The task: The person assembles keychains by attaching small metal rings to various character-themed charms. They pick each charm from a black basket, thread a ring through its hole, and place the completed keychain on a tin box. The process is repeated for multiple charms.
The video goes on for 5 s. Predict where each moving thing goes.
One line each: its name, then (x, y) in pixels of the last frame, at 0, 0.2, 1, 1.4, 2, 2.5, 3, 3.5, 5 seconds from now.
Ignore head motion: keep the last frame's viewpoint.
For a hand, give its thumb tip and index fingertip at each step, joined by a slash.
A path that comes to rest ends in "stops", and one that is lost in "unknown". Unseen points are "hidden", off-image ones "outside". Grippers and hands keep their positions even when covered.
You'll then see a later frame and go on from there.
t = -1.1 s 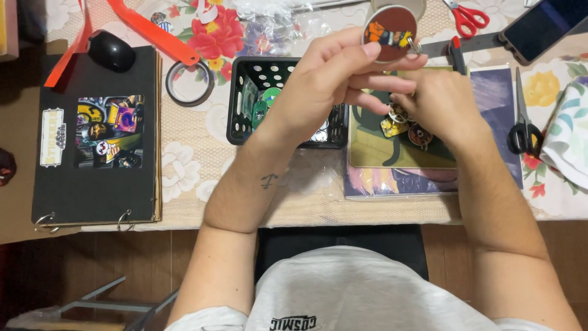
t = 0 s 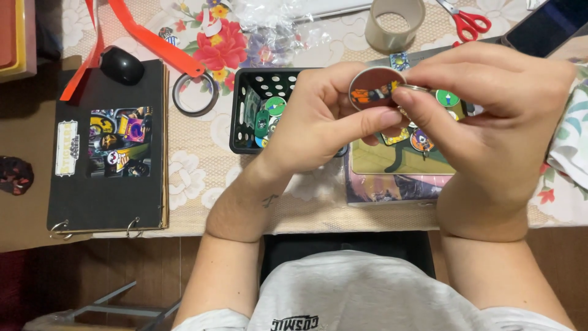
round red charm with anime character: (377, 90) (395, 81) (407, 101) (407, 101) (394, 91) (399, 94) (386, 107) (388, 104) (383, 93)
metal key ring: (415, 89) (435, 71) (440, 69) (438, 66) (416, 85) (431, 80) (410, 100) (411, 97) (404, 70)
left hand: (395, 117)/(402, 92) (392, 127)/(417, 85) (386, 121)/(418, 124) (387, 121)/(419, 121) (382, 114)/(387, 114) (387, 109)/(387, 72) (377, 95)/(365, 98) (385, 93)/(366, 98) (370, 97)/(388, 68)
right hand: (396, 75)/(409, 84) (412, 61)/(420, 66) (442, 70)/(420, 64) (439, 68)/(419, 63) (408, 97)/(423, 67) (411, 72)/(420, 72) (393, 86)/(406, 98) (392, 87)/(405, 91) (398, 64)/(417, 63)

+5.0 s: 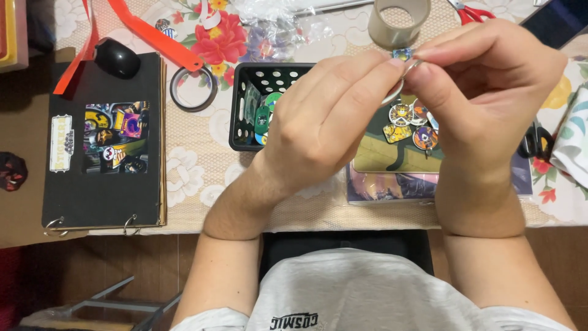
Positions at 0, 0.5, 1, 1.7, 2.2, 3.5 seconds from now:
round red charm with anime character: (391, 90) (392, 96) (383, 94) (362, 76) (368, 75) (381, 74)
metal key ring: (412, 66) (404, 71) (401, 80) (392, 77) (407, 66) (399, 80)
left hand: (378, 95)/(397, 64) (386, 91)/(389, 77) (372, 89)/(381, 76) (371, 82)/(377, 74) (374, 82)/(387, 66) (373, 99)/(382, 87)
right hand: (406, 60)/(425, 59) (409, 51)/(420, 66) (404, 68)/(412, 84) (400, 69)/(403, 75) (412, 58)/(412, 46) (386, 66)/(379, 91)

